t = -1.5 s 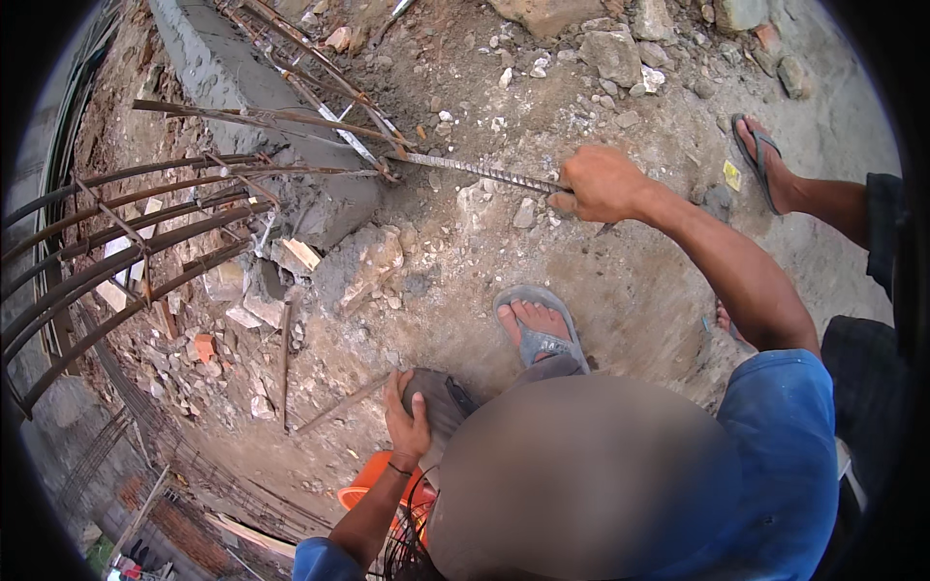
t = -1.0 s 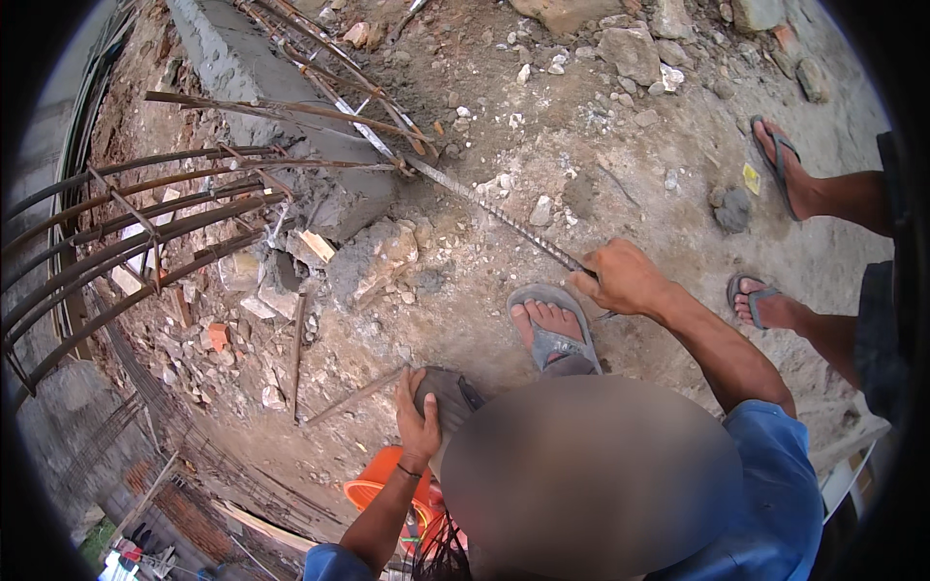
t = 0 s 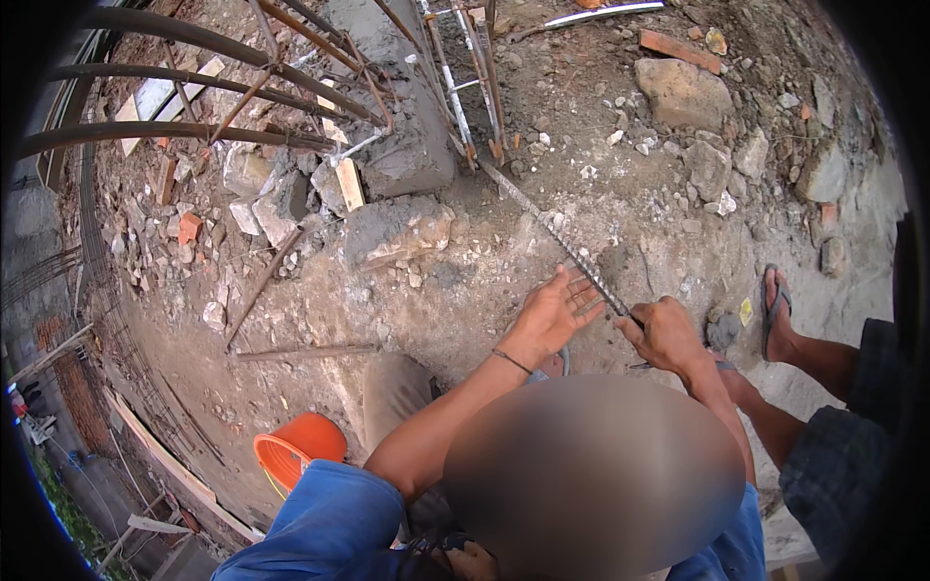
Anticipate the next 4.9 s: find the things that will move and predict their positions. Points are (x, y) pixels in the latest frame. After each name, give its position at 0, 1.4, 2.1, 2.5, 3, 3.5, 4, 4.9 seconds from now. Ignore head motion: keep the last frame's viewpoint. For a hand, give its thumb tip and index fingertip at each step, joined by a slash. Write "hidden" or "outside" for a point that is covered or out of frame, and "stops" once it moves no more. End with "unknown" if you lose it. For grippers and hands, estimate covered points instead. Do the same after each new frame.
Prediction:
ribbed steel crowbar with hooked end: (570, 251) (556, 259) (552, 265) (510, 280) (483, 286) (487, 290) (532, 272) (539, 272)
left hand: (561, 260)/(578, 267) (564, 258)/(583, 261) (559, 265)/(577, 270) (497, 277)/(512, 286) (492, 325)/(484, 319) (501, 332)/(498, 345) (562, 288)/(582, 296) (560, 297)/(590, 294)
right hand: (620, 322)/(638, 323) (602, 327)/(632, 342) (589, 329)/(604, 362) (499, 346)/(511, 370) (461, 366)/(470, 361) (476, 382)/(493, 363) (560, 339)/(561, 333) (565, 349)/(587, 336)

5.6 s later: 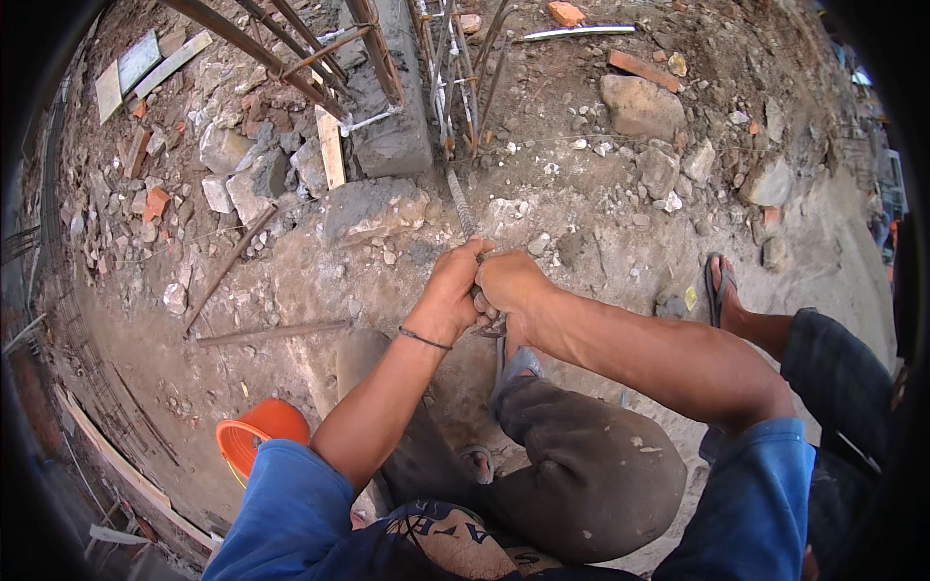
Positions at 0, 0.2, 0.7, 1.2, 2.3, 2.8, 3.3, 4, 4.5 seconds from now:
ribbed steel crowbar with hooked end: (471, 237) (461, 265) (457, 272) (489, 247) (573, 276) (537, 129) (536, 175) (552, 168) (601, 123)
left hand: (476, 243)/(496, 252) (463, 282)/(478, 294) (461, 290)/(461, 304) (509, 282)/(516, 300) (615, 339)/(619, 340) (489, 285)/(490, 284) (377, 344)/(352, 326) (386, 343)/(362, 327) (389, 343)/(371, 328)
right hand: (478, 271)/(475, 276) (453, 327)/(466, 318) (442, 331)/(441, 323) (505, 326)/(508, 313) (623, 365)/(622, 356) (560, 178)/(563, 184) (560, 239)/(563, 240) (588, 218)/(582, 223) (648, 137)/(652, 140)

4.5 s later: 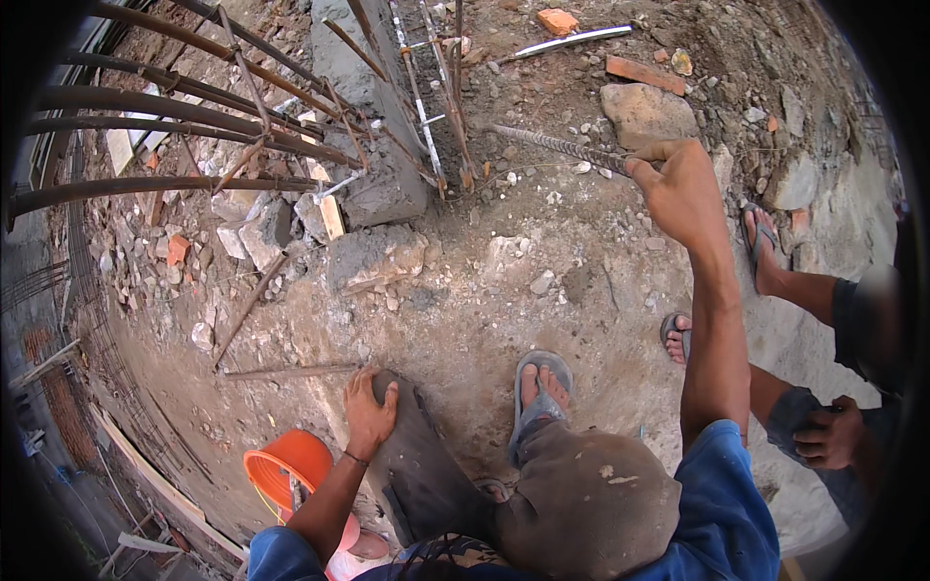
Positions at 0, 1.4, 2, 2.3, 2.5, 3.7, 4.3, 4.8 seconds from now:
ribbed steel crowbar with hooked end: (584, 154) (629, 246) (588, 257) (537, 198) (519, 217) (604, 185) (581, 214) (582, 207)
left hand: (394, 387)/(377, 372) (599, 211)/(619, 213) (560, 218)/(578, 221) (528, 184)/(548, 188) (520, 196)/(528, 208) (558, 173)/(567, 171) (571, 181)/(576, 193) (572, 191)/(573, 193)
right hand: (638, 165)/(645, 166) (692, 340)/(698, 323) (637, 323)/(642, 320) (579, 243)/(585, 253) (569, 287)/(561, 296) (660, 187)/(671, 195) (632, 286)/(619, 288) (630, 225)/(632, 232)

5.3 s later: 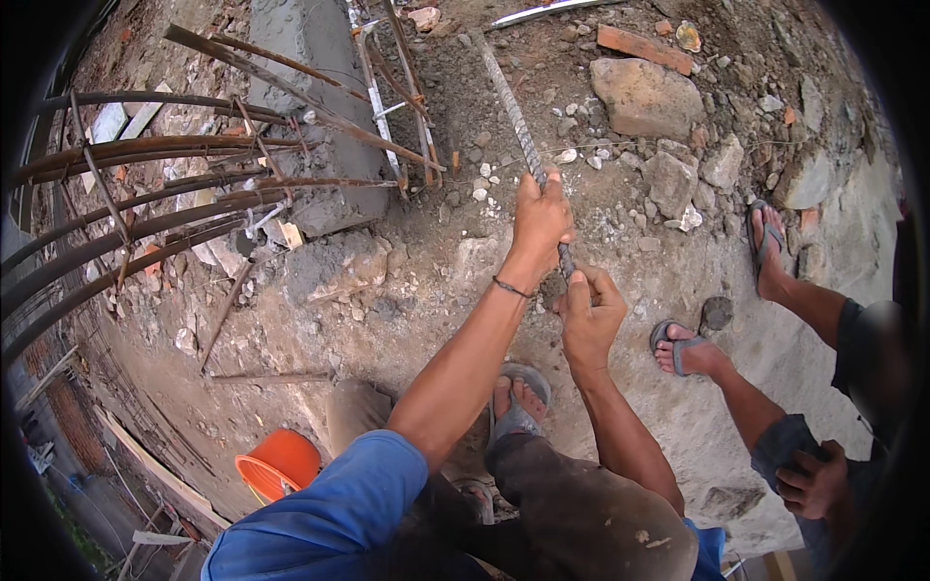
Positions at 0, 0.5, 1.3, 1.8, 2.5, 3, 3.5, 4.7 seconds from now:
ribbed steel crowbar with hooked end: (538, 171) (556, 205) (522, 214) (521, 202) (506, 193) (468, 174) (510, 248) (504, 319)
left hand: (553, 184)/(552, 189) (557, 184)/(556, 194) (540, 200)/(536, 202) (529, 178)/(532, 187) (529, 197)/(536, 199) (488, 206)/(499, 207) (516, 263)/(526, 257) (536, 354)/(545, 365)
right hand: (579, 281)/(570, 282) (620, 218)/(623, 227) (582, 260)/(581, 253) (573, 266)/(575, 251) (540, 318)/(544, 311) (492, 227)/(494, 221) (546, 337)/(547, 345) (560, 416)/(558, 435)

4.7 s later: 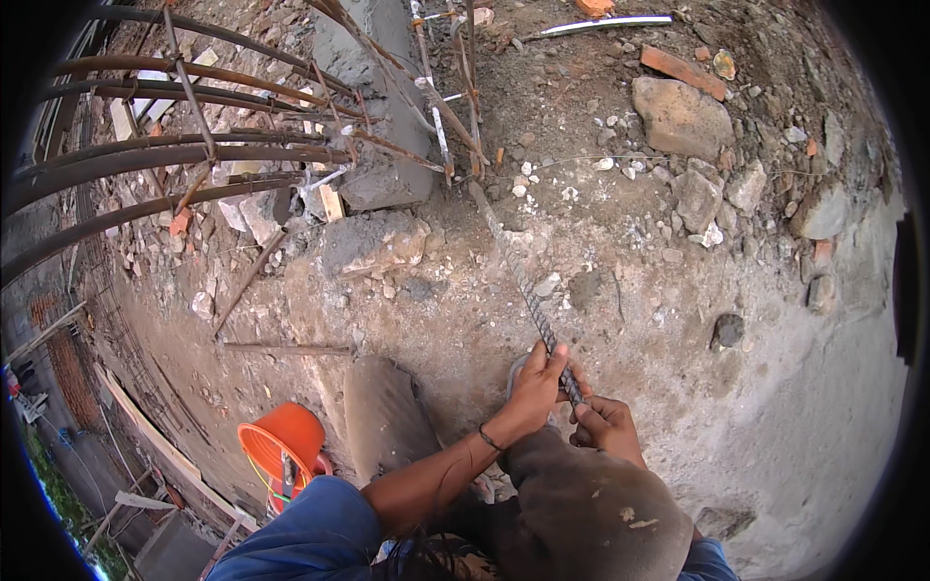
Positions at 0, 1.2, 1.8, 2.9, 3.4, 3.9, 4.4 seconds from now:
ribbed steel crowbar with hooked end: (535, 308) (485, 275) (496, 308) (490, 265) (479, 244) (477, 236) (473, 215)
left hand: (561, 346)/(568, 358) (497, 297)/(503, 310) (519, 366)/(511, 370) (493, 282)/(499, 281) (493, 298)/(501, 294) (492, 280)/(501, 280) (486, 249)/(493, 250)
right hand: (578, 407)/(574, 426) (501, 368)/(498, 361) (524, 423)/(507, 416) (500, 323)/(496, 341) (491, 323)/(482, 334) (493, 314)/(487, 324) (487, 287)/(480, 299)

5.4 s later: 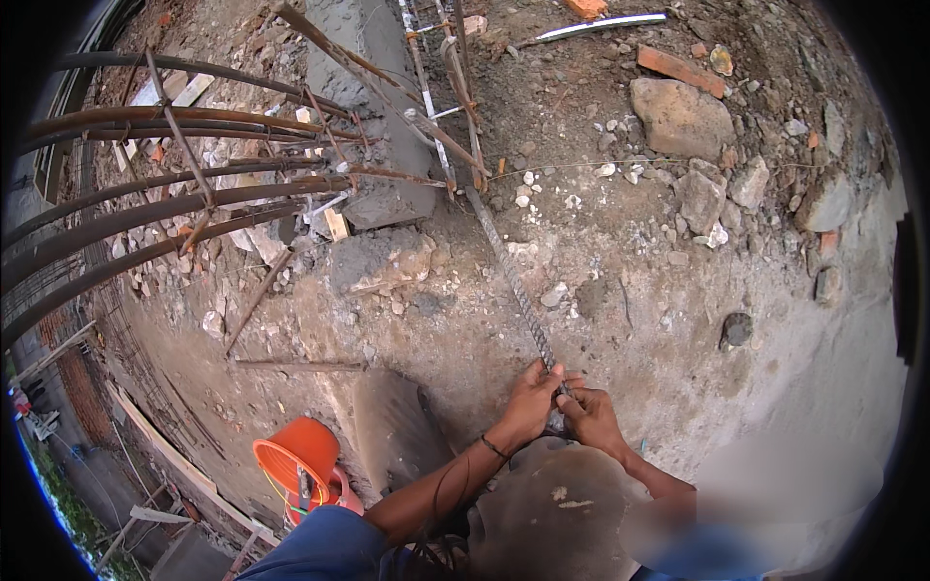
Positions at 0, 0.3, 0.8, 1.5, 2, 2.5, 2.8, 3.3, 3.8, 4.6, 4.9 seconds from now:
ribbed steel crowbar with hooked end: (525, 305) (518, 271) (506, 268) (476, 270) (474, 259) (518, 296) (545, 280) (506, 293) (517, 281) (560, 267) (494, 277)
left hand: (556, 363)/(562, 366) (545, 305)/(547, 309) (525, 303)/(533, 308) (497, 305)/(498, 313) (483, 279)/(495, 279) (533, 335)/(546, 341) (556, 290)/(573, 298) (523, 323)/(535, 326) (532, 294)/(544, 295) (568, 269)/(584, 272) (510, 301)/(513, 308)
right hand: (560, 398)/(556, 414) (555, 336)/(555, 354) (536, 337)/(536, 361) (499, 342)/(493, 354) (484, 314)/(482, 317) (544, 375)/(537, 386) (580, 330)/(576, 340) (530, 365)/(527, 379) (545, 330)/(545, 344) (595, 310)/(603, 328) (513, 341)/(508, 349)

